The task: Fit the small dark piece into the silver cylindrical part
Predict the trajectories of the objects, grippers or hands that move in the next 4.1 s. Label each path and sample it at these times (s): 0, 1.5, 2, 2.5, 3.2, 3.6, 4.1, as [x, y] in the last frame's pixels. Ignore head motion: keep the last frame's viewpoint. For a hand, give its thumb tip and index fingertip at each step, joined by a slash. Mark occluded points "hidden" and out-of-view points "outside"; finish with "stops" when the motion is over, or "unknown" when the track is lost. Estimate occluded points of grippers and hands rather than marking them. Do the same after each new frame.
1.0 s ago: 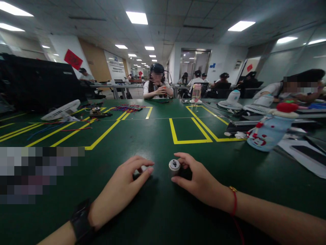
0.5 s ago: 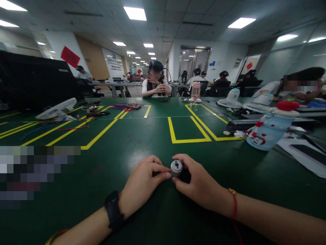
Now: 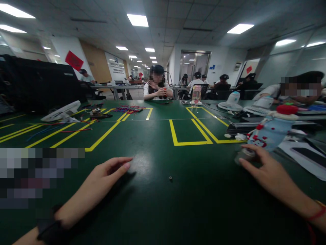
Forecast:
silver cylindrical part: [243, 157] [270, 163] [270, 163] [232, 165] [173, 170] [182, 168] [226, 158]
small dark ring piece: [170, 178] hidden hidden hidden [173, 165] [170, 162] [171, 179]
left hand: [132, 164]/[134, 158] [131, 170]/[132, 169] [131, 170]/[132, 168] [132, 170]/[133, 169] [169, 167]/[174, 164] [169, 164]/[171, 166] [146, 170]/[150, 166]

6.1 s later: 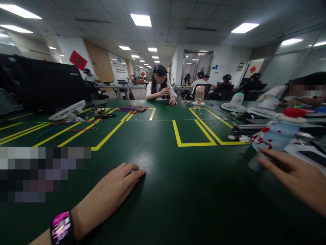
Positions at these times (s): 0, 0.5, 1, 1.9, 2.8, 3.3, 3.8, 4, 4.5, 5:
silver cylindrical part: hidden [181, 171] [186, 171] [279, 167] [279, 167] [279, 167] [279, 167] [277, 167] [182, 172] [183, 171]
small dark ring piece: hidden [180, 166] [176, 171] [176, 179] hidden hidden hidden hidden [181, 167] [181, 165]
left hand: [136, 180]/[147, 175] [151, 176]/[157, 171] [175, 170]/[178, 173] [134, 178]/[140, 168] [135, 178]/[141, 167] [135, 179]/[141, 167] [134, 179]/[140, 167] [134, 179]/[141, 167] [139, 177]/[144, 170] [182, 162]/[184, 165]

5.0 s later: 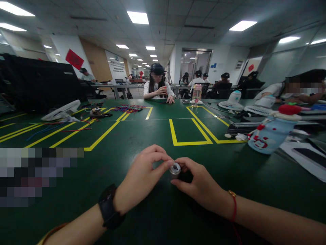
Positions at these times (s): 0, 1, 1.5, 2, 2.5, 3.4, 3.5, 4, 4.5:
silver cylindrical part: [175, 171] [263, 163] [270, 166] [270, 166] [270, 166] [179, 175] [176, 176] [176, 177] [186, 176]
small dark ring piece: [174, 165] [170, 180] [170, 180] [225, 168] [273, 158] hidden hidden hidden hidden
left hand: [175, 162]/[177, 165] [129, 176]/[136, 167] [128, 183]/[134, 164] [129, 183]/[136, 166] [127, 184]/[134, 166] [128, 186]/[137, 168] [129, 185]/[137, 167] [179, 168]/[182, 172] [171, 180]/[176, 176]
right hand: [175, 183]/[172, 167] [253, 165]/[257, 154] [180, 183]/[174, 173] [274, 152]/[273, 155] [278, 158]/[278, 159] [182, 181]/[176, 160] [175, 186]/[169, 164] [175, 189]/[171, 169] [188, 182]/[185, 162]

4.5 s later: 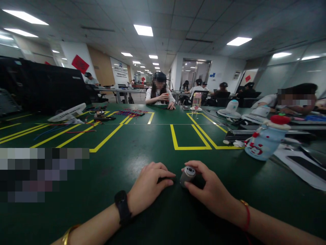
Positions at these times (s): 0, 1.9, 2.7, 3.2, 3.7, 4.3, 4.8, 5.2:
silver cylindrical part: [187, 176] [261, 170] [202, 171] [177, 173] [182, 172] [249, 165] [261, 168] [261, 168]
small dark ring piece: hidden hidden hidden [176, 168] [174, 178] [171, 181] [171, 181] hidden
left hand: [173, 182]/[177, 177] [136, 177]/[140, 173] [136, 178]/[140, 174] [166, 171]/[170, 169] [173, 177]/[175, 177] [130, 169]/[132, 168] [131, 173]/[133, 174] [131, 174]/[133, 175]

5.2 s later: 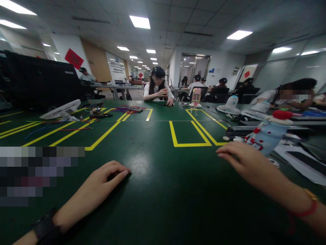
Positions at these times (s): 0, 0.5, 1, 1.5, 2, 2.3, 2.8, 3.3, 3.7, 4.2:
silver cylindrical part: [273, 163] [273, 163] [264, 167] [178, 173] [178, 171] [179, 171] [187, 169] [254, 165] stops
small dark ring piece: hidden hidden hidden [178, 166] [177, 164] [178, 163] [172, 179] [172, 179] hidden hidden
left hand: [128, 173]/[131, 173] [129, 173]/[131, 173] [129, 173]/[132, 173] [132, 173]/[134, 173] [176, 161]/[179, 166] [176, 161]/[178, 164] [169, 176]/[172, 172] [124, 170]/[128, 168] [125, 173]/[129, 169] [130, 173]/[133, 172]
right hand: [224, 157]/[220, 156] [269, 156]/[272, 160] [267, 162]/[266, 157] [179, 177]/[172, 160] [177, 182]/[174, 164] [179, 182]/[176, 166] [187, 178]/[183, 159] [247, 168]/[255, 152] [177, 180]/[171, 177] [256, 157]/[255, 157]

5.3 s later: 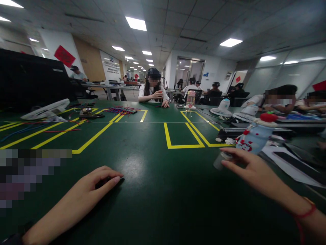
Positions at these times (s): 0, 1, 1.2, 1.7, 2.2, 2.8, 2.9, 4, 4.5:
silver cylindrical part: [223, 160] [171, 177] [175, 176] [200, 164] [251, 168] stops
small dark ring piece: hidden [172, 170] [166, 167] [165, 182] [165, 182] hidden hidden hidden hidden
left hand: [120, 178]/[124, 177] [170, 167]/[173, 172] [165, 167]/[168, 170] [154, 174]/[158, 171] [115, 169]/[118, 169] [117, 172]/[121, 173] [118, 172]/[121, 173] [120, 173]/[122, 175] [121, 175]/[122, 174]
right hand: [224, 163]/[220, 152] [170, 189]/[169, 171] [176, 187]/[173, 169] [200, 171]/[199, 155] [236, 168]/[245, 153] [207, 163]/[206, 162] [223, 157]/[223, 156] [241, 168]/[237, 160] unknown

